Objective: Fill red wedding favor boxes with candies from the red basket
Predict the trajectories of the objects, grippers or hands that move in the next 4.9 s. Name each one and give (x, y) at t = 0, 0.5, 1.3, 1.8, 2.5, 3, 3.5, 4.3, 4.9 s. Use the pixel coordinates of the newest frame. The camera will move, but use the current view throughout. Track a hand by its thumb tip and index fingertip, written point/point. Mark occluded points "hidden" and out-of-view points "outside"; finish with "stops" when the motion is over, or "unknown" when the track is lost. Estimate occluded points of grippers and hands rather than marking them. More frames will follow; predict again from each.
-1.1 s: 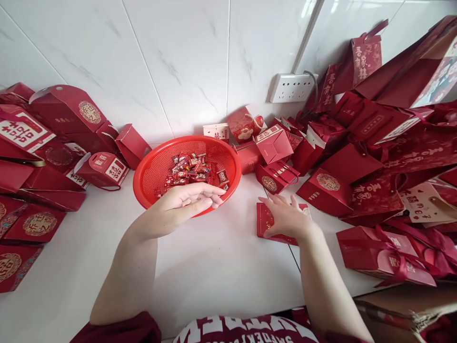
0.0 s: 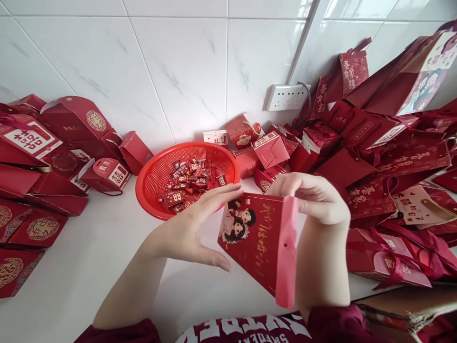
red favor box with bride and groom picture: (258, 243) (227, 228) (250, 210) (253, 219) (259, 244) (258, 245) (247, 241) (241, 239) (231, 236)
red gift box with ribbon bow: (383, 257) (383, 257) (383, 257) (383, 257) (342, 237) (396, 182) outside outside outside
left hand: (229, 271)/(242, 191) (229, 206)/(213, 217) (229, 233)/(243, 236) (225, 240)/(237, 246) (232, 239)/(245, 246) (234, 235)/(244, 243) (231, 232)/(239, 239) (228, 229)/(235, 237) (222, 228)/(226, 234)
right hand: (292, 202)/(290, 206) (250, 199)/(244, 193) (264, 189)/(269, 205) (254, 201)/(257, 213) (329, 230)/(355, 220) (351, 183)/(397, 157) (441, 216)/outside (382, 196)/(405, 176) (323, 194)/(314, 177)

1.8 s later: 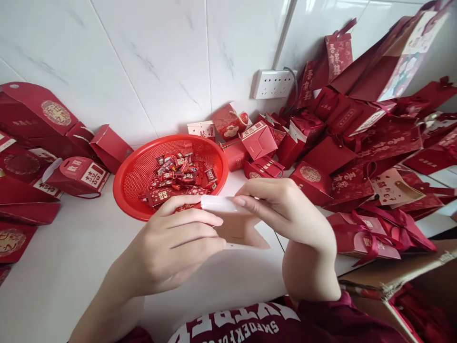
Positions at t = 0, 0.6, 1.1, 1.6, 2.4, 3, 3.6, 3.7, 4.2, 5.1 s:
red favor box with bride and groom picture: (236, 225) (247, 245) (248, 244) (239, 240) (231, 238) (220, 236) (233, 239) (228, 243) (226, 243) (228, 252)
red gift box with ribbon bow: (361, 238) (326, 223) (381, 170) (455, 200) outside stops
left hand: (212, 242)/(225, 248) (220, 239)/(234, 245) (222, 234)/(233, 241) (219, 231)/(227, 237) (216, 229)/(223, 236) (208, 228)/(213, 234) (209, 231)/(220, 237) (209, 234)/(219, 239) (220, 303)/(216, 272) (207, 287)/(219, 258)
right hand: (240, 199)/(244, 210) (314, 217)/(337, 206) (335, 171)/(376, 144) (410, 197)/(447, 181) (361, 181)/(381, 161) (309, 182)/(300, 167) (284, 141)/(276, 132) (261, 192)/(248, 170) (239, 215)/(240, 226) (234, 221)/(243, 233)

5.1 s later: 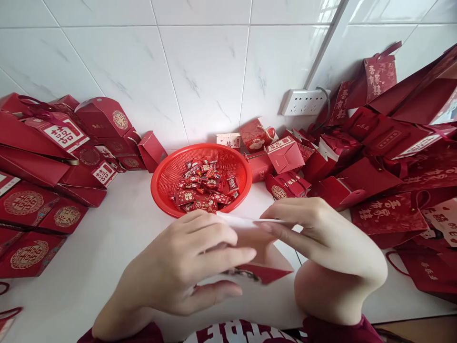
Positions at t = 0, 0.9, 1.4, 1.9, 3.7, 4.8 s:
red favor box with bride and groom picture: (257, 252) (260, 182) stops
red handled box with double happiness label: (284, 155) (284, 155) (281, 151) (279, 141) (219, 249) (238, 274)
left hand: (238, 278)/(251, 254) (251, 318)/(261, 281) unknown
right hand: (266, 223)/(273, 238) (283, 154)/(298, 138) (272, 161)/(289, 139) (260, 184)/(336, 147) (340, 250)/(344, 243) (253, 229)/(262, 240)

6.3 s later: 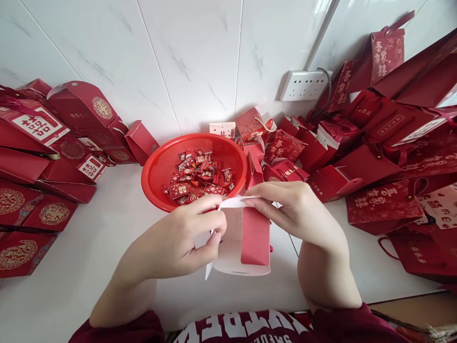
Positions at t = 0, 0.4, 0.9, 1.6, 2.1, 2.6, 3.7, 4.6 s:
red handled box with double happiness label: (241, 238) (245, 240) (254, 250) (260, 242) (251, 229) (250, 226) (249, 228) (246, 230)
red candy packet with gold print: hidden hidden hidden hidden hidden (207, 186) (234, 236) (235, 232)
left hand: (213, 236)/(220, 243) (222, 233)/(239, 233) (241, 248)/(239, 214) (234, 227)/(238, 206) (204, 205)/(202, 198) (211, 186)/(200, 191) (238, 228)/(236, 216) (201, 162)/(200, 159)
right hand: (252, 203)/(246, 206) (244, 212)/(246, 208) (256, 216)/(257, 218) (265, 201)/(274, 211) (264, 202)/(268, 212) (262, 201)/(265, 212) (261, 202)/(266, 212) (260, 199)/(262, 209)

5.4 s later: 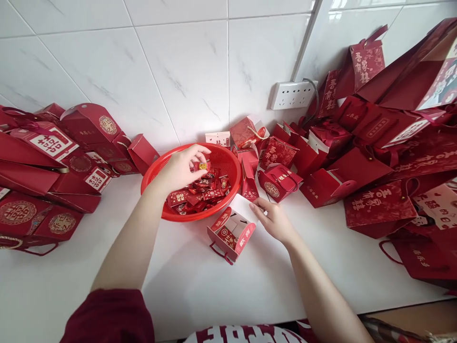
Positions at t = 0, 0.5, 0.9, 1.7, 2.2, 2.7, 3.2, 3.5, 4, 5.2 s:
red candy with yellow and blue label: (202, 166) (226, 201) (228, 201) (226, 213) (227, 221) (226, 219) (221, 203) (226, 205) (223, 209) (225, 231)
left hand: (205, 171)/(209, 155) (229, 207)/(229, 173) (230, 207)/(233, 184) (226, 218)/(216, 225) (219, 218)/(214, 233) (226, 234)/(215, 226) (210, 206)/(208, 204) (214, 206)/(210, 208) (210, 202)/(206, 207) (199, 241)/(198, 261)
right hand: (252, 205)/(256, 214) (250, 205)/(254, 214) (251, 205)/(254, 214) (250, 205)/(253, 215) (258, 201)/(259, 199) (234, 222)/(235, 222) (233, 210)/(230, 210) (237, 209)/(233, 209) (235, 209)/(237, 213) unknown

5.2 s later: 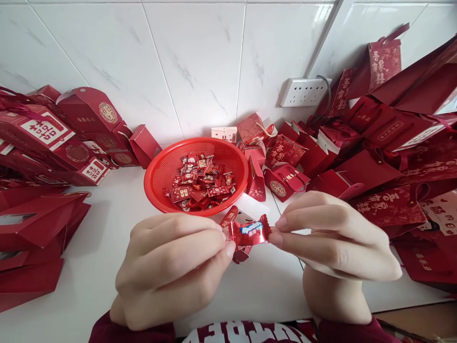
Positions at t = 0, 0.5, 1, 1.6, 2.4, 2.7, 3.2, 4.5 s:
red handled box with double happiness label: (241, 234) (241, 234) (241, 234) (241, 234) (241, 234) (241, 234) (262, 234) (249, 258)
small red wrapped candy: hidden hidden hidden hidden hidden (195, 166) (249, 224) hidden
left hand: (223, 241)/(221, 263) (223, 238)/(221, 260) (229, 229)/(228, 244) (189, 165)/(188, 167) (193, 177)/(190, 174) (193, 177)/(193, 170) (251, 233)/(254, 225) (227, 246)/(230, 230)

